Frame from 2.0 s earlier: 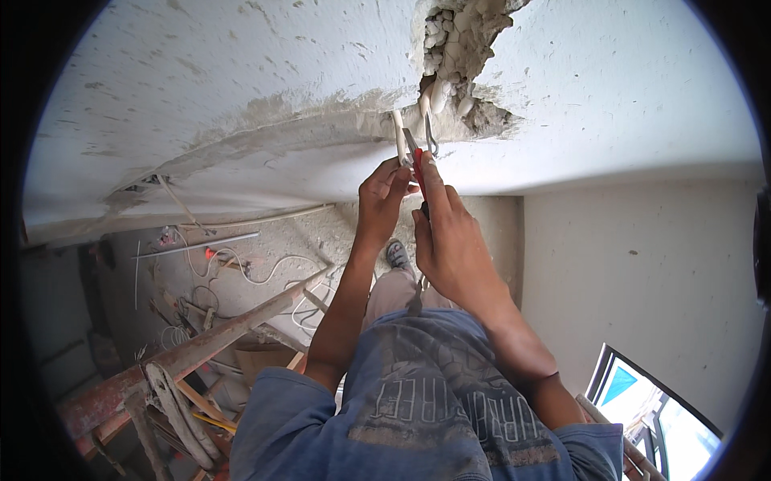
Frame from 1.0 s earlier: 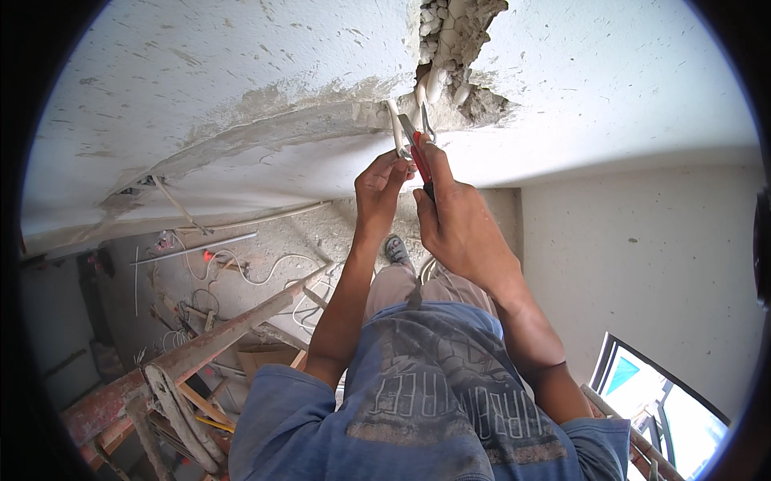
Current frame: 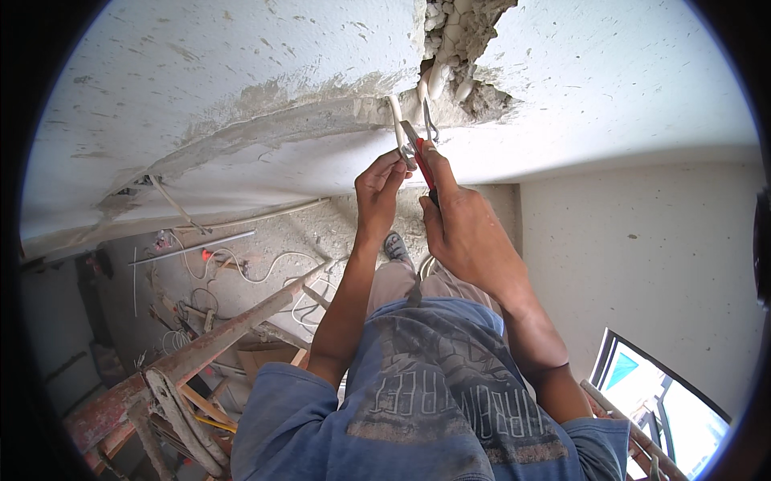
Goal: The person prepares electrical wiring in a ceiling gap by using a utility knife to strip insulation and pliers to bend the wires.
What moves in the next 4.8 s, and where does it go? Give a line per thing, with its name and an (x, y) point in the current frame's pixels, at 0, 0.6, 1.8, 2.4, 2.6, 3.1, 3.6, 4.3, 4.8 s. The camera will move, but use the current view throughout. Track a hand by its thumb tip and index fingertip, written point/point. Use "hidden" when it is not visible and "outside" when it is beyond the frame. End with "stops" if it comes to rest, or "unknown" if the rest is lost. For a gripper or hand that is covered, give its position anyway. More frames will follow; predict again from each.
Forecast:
red utility knife: (422, 160) (425, 166) (430, 174) (433, 175) (434, 174) (473, 194) (460, 148) (483, 145) (473, 185)
left hand: (403, 162)/(409, 150) (405, 165)/(408, 152) (406, 165)/(410, 152) (412, 167)/(412, 151) (412, 165)/(410, 151) (401, 158)/(403, 154) (380, 151)/(384, 147) (384, 143)/(382, 135) (383, 144)/(380, 135)
right hand: (432, 202)/(431, 148) (435, 209)/(433, 153) (447, 219)/(436, 161) (453, 217)/(450, 158) (458, 215)/(447, 158) (454, 198)/(460, 173) (417, 153)/(423, 171) (429, 145)/(450, 165) (436, 188)/(448, 187)

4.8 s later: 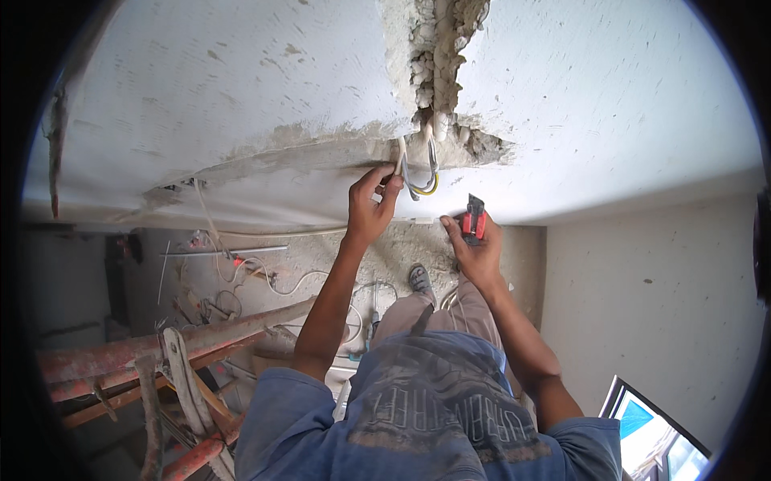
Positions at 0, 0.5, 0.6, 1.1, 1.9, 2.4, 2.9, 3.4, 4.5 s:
red utility knife: (475, 221) (424, 215) (424, 204) (417, 183) (409, 188) (413, 192) (419, 193) (452, 269) (419, 178)
left hand: (398, 179)/(396, 171) (389, 171)/(386, 161) (389, 170)/(386, 161) (386, 169)/(383, 163) (381, 170)/(379, 163) (384, 169)/(384, 162) (380, 173)/(388, 179) (388, 179)/(393, 180) (381, 179)/(390, 183)
right hand: (439, 222)/(452, 222) (423, 223)/(432, 213) (418, 213)/(429, 202) (411, 194)/(426, 186) (404, 201)/(423, 199) (407, 206)/(428, 208) (414, 208)/(435, 210) (456, 282)/(470, 277) (418, 191)/(429, 185)

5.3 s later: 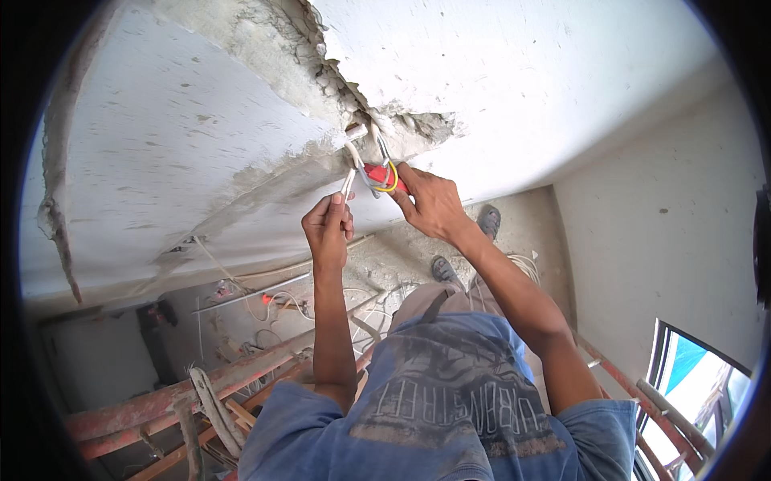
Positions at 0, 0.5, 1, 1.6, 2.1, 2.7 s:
red utility knife: (385, 178) (385, 174) (386, 171) (420, 196) (474, 249) (433, 149)
white cable with grey wires: (359, 165) (358, 161) (359, 165) (359, 165) (356, 168) (344, 172)
strip of white cable sheath: (347, 184) (355, 187) (344, 186) (304, 223) hidden hidden
left hand: (338, 193)/(353, 195) (344, 197)/(359, 204) (337, 198)/(351, 210) (306, 240)/(310, 237) (377, 188)/(367, 179) (322, 179)/(333, 171)
right hand: (392, 191)/(400, 175) (393, 188)/(400, 169) (395, 182)/(399, 163) (429, 209)/(440, 196) (459, 247)/(468, 252) (418, 145)/(411, 135)

